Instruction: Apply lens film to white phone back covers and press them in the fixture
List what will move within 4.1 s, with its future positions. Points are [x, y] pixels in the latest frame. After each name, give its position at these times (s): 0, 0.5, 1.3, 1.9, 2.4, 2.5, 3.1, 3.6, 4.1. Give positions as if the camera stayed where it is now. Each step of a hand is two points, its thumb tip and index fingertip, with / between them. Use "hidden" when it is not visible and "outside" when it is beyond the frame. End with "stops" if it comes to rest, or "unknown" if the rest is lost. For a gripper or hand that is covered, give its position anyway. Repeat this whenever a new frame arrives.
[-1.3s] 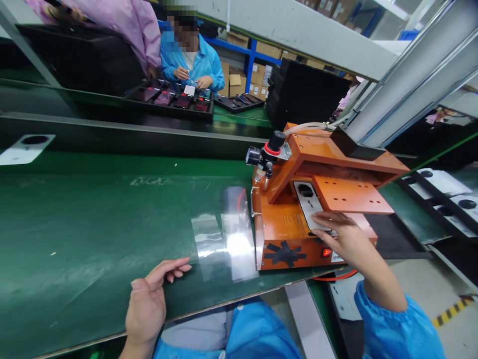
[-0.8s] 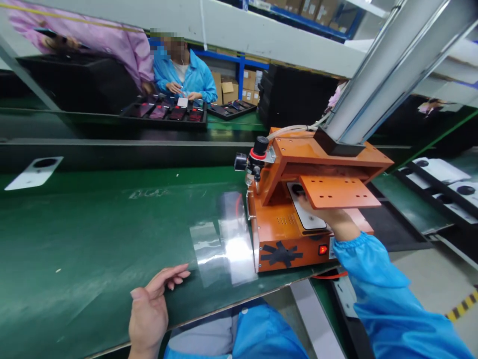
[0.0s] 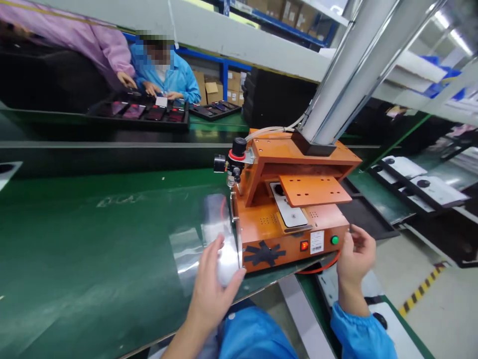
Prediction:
clear plastic film strip: [188, 261] [188, 261] [188, 261] [188, 261] [188, 261] [188, 261] [188, 261] [175, 265] [174, 265]
left hand: [234, 267]/[219, 239] [261, 250]/[237, 226] [260, 255]/[237, 226] [261, 252]/[237, 227] [204, 280]/[200, 255] [194, 303]/[190, 273] [172, 235]/[170, 221] [167, 237]/[167, 230] [165, 235]/[167, 232]
right hand: [346, 233]/[351, 226] [336, 236]/[351, 225] [319, 233]/[326, 220] [337, 242]/[346, 235] [281, 283]/[285, 273] [252, 302]/[244, 306] [172, 237]/[171, 241] [176, 230]/[170, 231] [169, 231]/[166, 232]

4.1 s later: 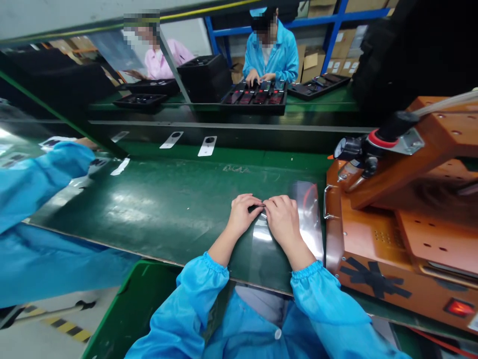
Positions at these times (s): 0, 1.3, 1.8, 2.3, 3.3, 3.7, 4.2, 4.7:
white phone back cover: [207, 146] [207, 146] [224, 136] [235, 145] [254, 259] stops
clear plastic film strip: [262, 234] [281, 235] stops
left hand: [261, 208]/[263, 206] [279, 224]/[275, 190] [236, 136]/[228, 143] [227, 151]/[227, 152] [267, 294]/[261, 263] [262, 303]/[260, 265] stops
right hand: [267, 206]/[264, 206] [278, 259]/[271, 259] unknown

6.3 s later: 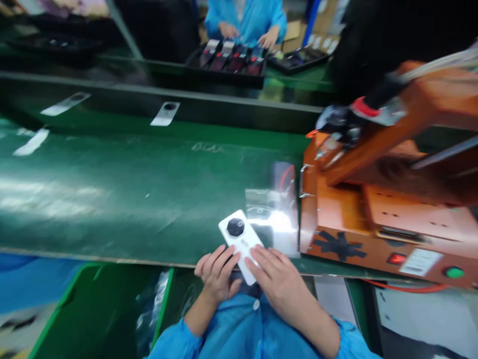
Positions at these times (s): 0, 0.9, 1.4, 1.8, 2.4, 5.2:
white phone back cover: [243, 245] outside [425, 261] [416, 225] [393, 202] hidden
left hand: [239, 280]/[238, 254] [421, 241]/[405, 224] [434, 204]/[435, 202] [428, 204]/[422, 210] [327, 310]/[311, 317] [253, 271]/[259, 252]
right hand: [258, 277]/[245, 262] outside [428, 298]/[432, 287] [421, 262]/[417, 244] [407, 230]/[395, 213] [334, 312]/[328, 309]

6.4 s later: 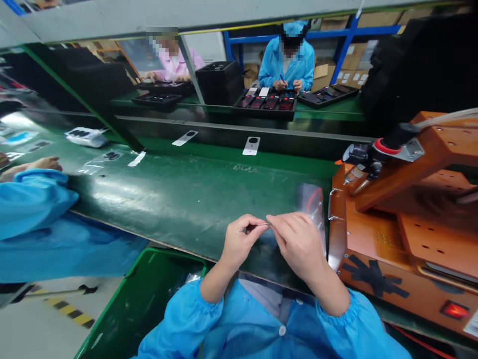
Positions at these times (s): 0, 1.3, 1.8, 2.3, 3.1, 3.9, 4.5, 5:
white phone back cover: [252, 146] [252, 146] [272, 143] [275, 146] [265, 252] stops
left hand: [266, 226]/[264, 228] [150, 269]/[145, 270] [271, 151]/[260, 148] [263, 157]/[262, 150] [270, 297]/[263, 266] [271, 290]/[268, 269] stops
right hand: [274, 227]/[267, 221] [279, 255]/[274, 254] unknown

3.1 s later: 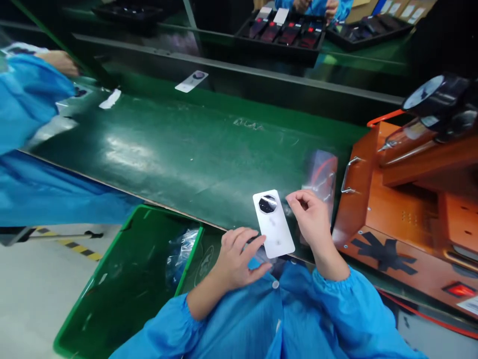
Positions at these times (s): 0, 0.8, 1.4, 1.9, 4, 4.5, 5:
white phone back cover: [273, 223] [272, 221] [272, 221] [273, 221] hidden outside outside
right hand: [290, 196]/[288, 203] [271, 195]/[272, 202] [272, 192]/[273, 198] [272, 192]/[272, 197] unknown

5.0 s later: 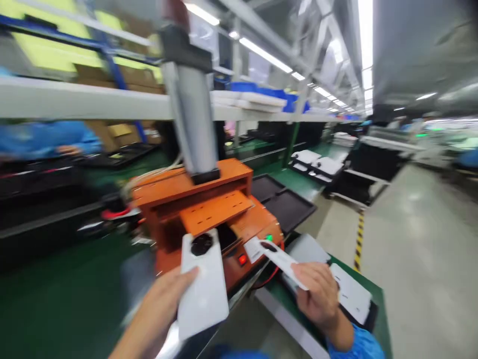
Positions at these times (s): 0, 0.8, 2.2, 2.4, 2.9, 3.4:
white phone back cover: [202, 283] [214, 345] [220, 334] [223, 319] stops
white phone back cover: [282, 261] [207, 229] hidden [214, 233] [217, 234] [221, 233]
left hand: [198, 286]/[202, 297] [205, 357]/outside [210, 348]/[215, 357] [210, 342]/[214, 352] stops
right hand: [300, 283]/[292, 276] [220, 235]/[209, 235] unknown

